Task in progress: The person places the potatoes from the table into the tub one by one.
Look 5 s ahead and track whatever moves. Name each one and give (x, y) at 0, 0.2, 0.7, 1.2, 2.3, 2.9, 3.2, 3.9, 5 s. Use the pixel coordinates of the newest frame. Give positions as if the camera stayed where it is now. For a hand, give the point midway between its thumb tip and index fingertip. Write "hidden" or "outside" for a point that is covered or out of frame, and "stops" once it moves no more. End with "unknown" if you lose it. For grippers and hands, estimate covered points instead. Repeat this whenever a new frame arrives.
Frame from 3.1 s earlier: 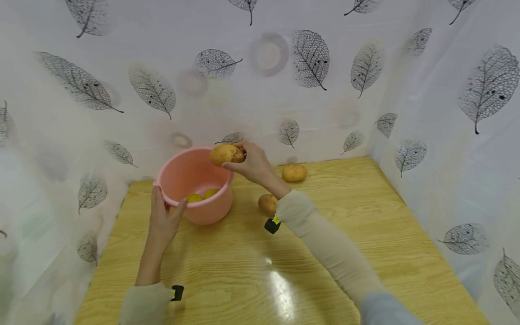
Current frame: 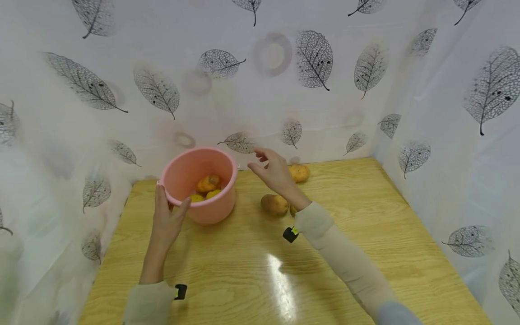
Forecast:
yellow-green potato: (293, 210) (293, 210) (293, 210) (293, 210) (293, 210) (302, 205) stops
right hand: (251, 157) (266, 158) (294, 163) (309, 167) (307, 195) (305, 204) (303, 205) stops

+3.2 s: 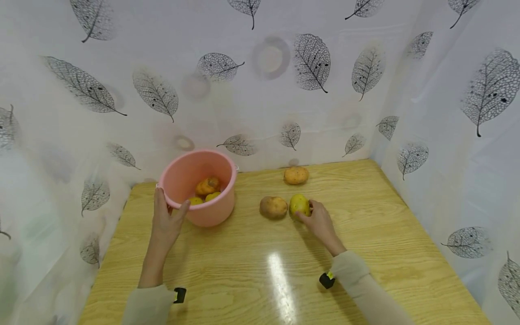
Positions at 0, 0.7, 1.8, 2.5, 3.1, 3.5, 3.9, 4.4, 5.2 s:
yellow-green potato: (300, 207) (299, 206) (298, 205) (303, 198) (306, 184) (305, 176) (302, 170) (290, 163) (257, 158)
right hand: (302, 207) (299, 207) (300, 206) (305, 199) (306, 186) (305, 180) (301, 173) (290, 165) (256, 163)

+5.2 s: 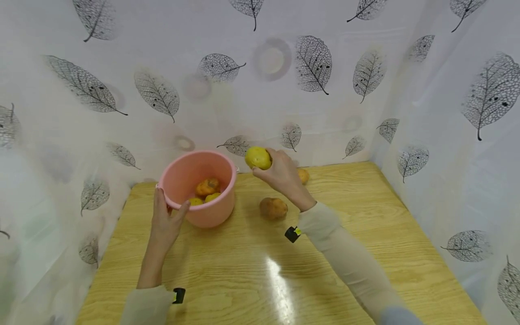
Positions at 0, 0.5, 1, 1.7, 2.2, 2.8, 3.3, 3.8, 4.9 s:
yellow-green potato: (258, 159) (238, 160) (219, 162) (201, 173) (195, 179) (194, 201) stops
right hand: (257, 164) (237, 162) (217, 167) (199, 180) (196, 186) (197, 180) (202, 175) (236, 165) (284, 167)

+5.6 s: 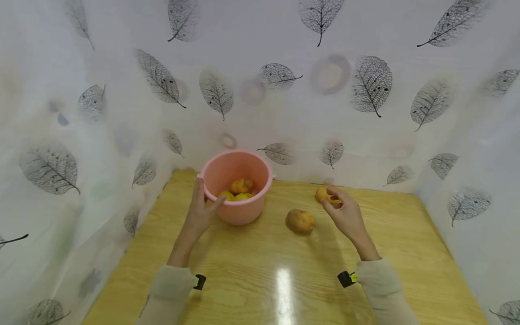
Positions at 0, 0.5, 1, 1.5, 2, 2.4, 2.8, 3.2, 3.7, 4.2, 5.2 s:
large dark-patched potato: (301, 221) (301, 221) (301, 221) (301, 221) (300, 221) (301, 220) (301, 221) (301, 220) (306, 215) (310, 206) (312, 184)
right hand: (323, 196) (313, 213) (308, 219) (304, 221) (304, 222) (304, 221) (304, 221) (305, 221) (309, 216) (313, 206) (314, 184)

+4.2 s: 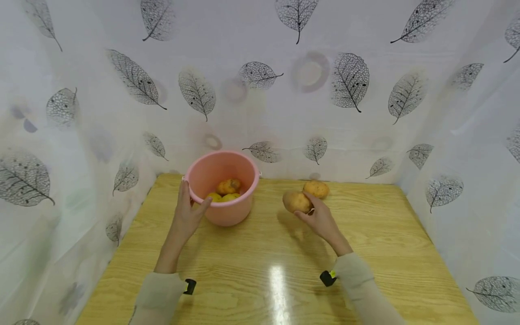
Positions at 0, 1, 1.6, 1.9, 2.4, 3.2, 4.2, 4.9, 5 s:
large dark-patched potato: (297, 202) (297, 181) (290, 172) (282, 169) (266, 165) (243, 167) (219, 173) (225, 188) (226, 187)
right hand: (299, 203) (299, 181) (292, 173) (283, 169) (268, 164) (241, 166) (216, 175) (222, 174) (223, 174)

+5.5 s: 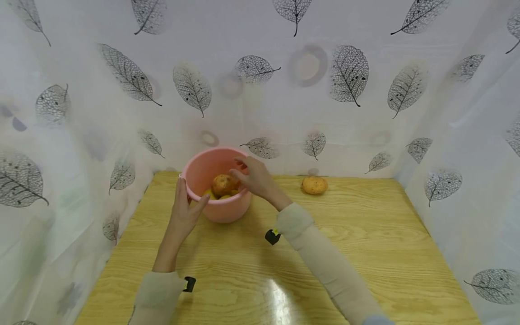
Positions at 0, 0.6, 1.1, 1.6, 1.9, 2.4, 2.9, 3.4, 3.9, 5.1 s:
small orange-tan potato: (314, 185) (314, 185) (314, 185) (314, 185) (314, 185) (314, 185) (313, 185) (314, 185) (314, 186) (318, 172)
right hand: (231, 165) (277, 155) (303, 157) (318, 161) (320, 166) (319, 177) (316, 184) (316, 185) (315, 185) (315, 171)

